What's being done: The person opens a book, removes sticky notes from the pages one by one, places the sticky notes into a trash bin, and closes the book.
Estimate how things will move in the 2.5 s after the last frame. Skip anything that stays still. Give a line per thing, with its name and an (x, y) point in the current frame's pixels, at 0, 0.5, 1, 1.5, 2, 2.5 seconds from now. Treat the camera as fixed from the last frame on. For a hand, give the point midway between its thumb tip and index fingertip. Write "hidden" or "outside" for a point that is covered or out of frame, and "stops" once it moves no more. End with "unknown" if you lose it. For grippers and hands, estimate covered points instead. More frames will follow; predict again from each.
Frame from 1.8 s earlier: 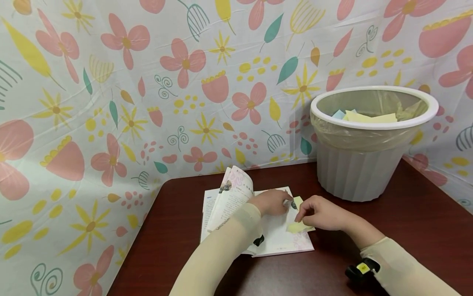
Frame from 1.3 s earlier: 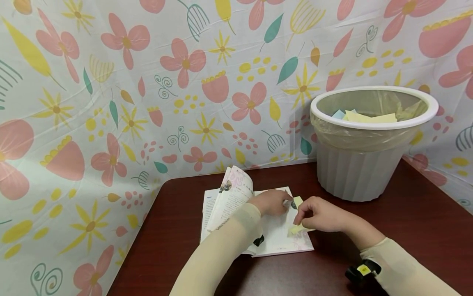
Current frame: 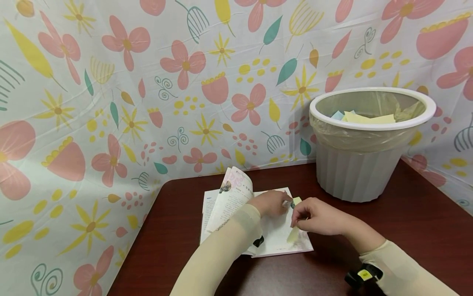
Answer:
yellow sticky note: (293, 234) (293, 230) (294, 219) (315, 192) (339, 121) hidden
right hand: (303, 226) (300, 219) (302, 208) (323, 177) (346, 104) unknown

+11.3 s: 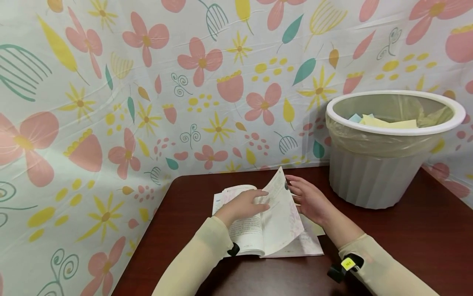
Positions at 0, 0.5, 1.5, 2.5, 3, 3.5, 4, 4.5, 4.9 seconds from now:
left hand: (277, 199) (266, 207) (248, 211) (230, 213) (224, 213) (224, 213) (226, 210) (231, 209) (233, 210)
right hand: (296, 178) (283, 178) (264, 193) (250, 218) (248, 230) (253, 234) stops

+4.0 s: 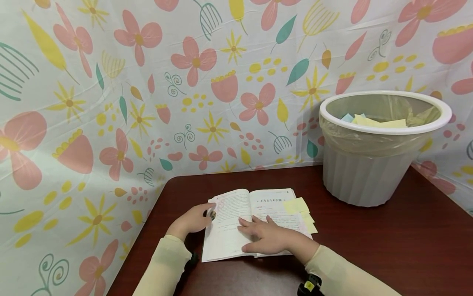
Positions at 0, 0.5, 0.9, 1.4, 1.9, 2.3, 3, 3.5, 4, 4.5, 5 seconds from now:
left hand: (221, 211) (226, 210) (228, 211) (229, 211) (229, 212) (230, 211) (239, 209) (243, 199) (263, 178) (279, 177) (284, 176)
right hand: (247, 238) (247, 237) (247, 236) (249, 234) (262, 239) (276, 236) (284, 228) (289, 221) (294, 219) (299, 214) (305, 208)

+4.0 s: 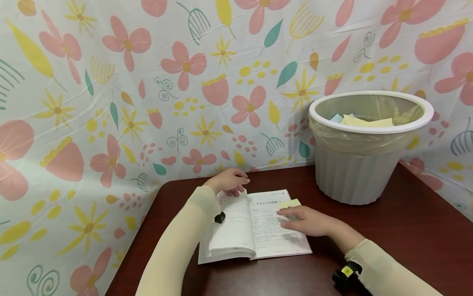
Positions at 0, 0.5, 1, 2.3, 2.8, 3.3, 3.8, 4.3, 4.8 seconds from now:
left hand: (256, 179) (272, 178) (277, 177) (285, 180) (289, 193) (291, 205) (292, 207) stops
right hand: (287, 219) (291, 214) (298, 208) (298, 210) (298, 209) (302, 203) (300, 194) stops

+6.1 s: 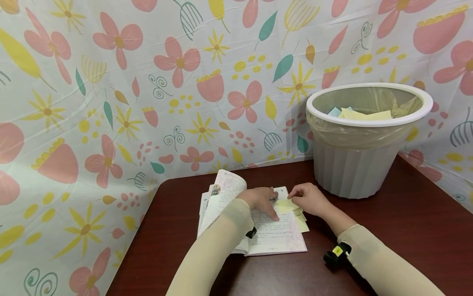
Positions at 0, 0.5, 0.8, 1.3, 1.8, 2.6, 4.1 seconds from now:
yellow sticky note: (285, 206) (287, 207) (287, 207) (287, 207) (288, 208) (298, 197) (331, 109)
right hand: (299, 199) (299, 200) (299, 200) (299, 199) (300, 198) (311, 188) (352, 92)

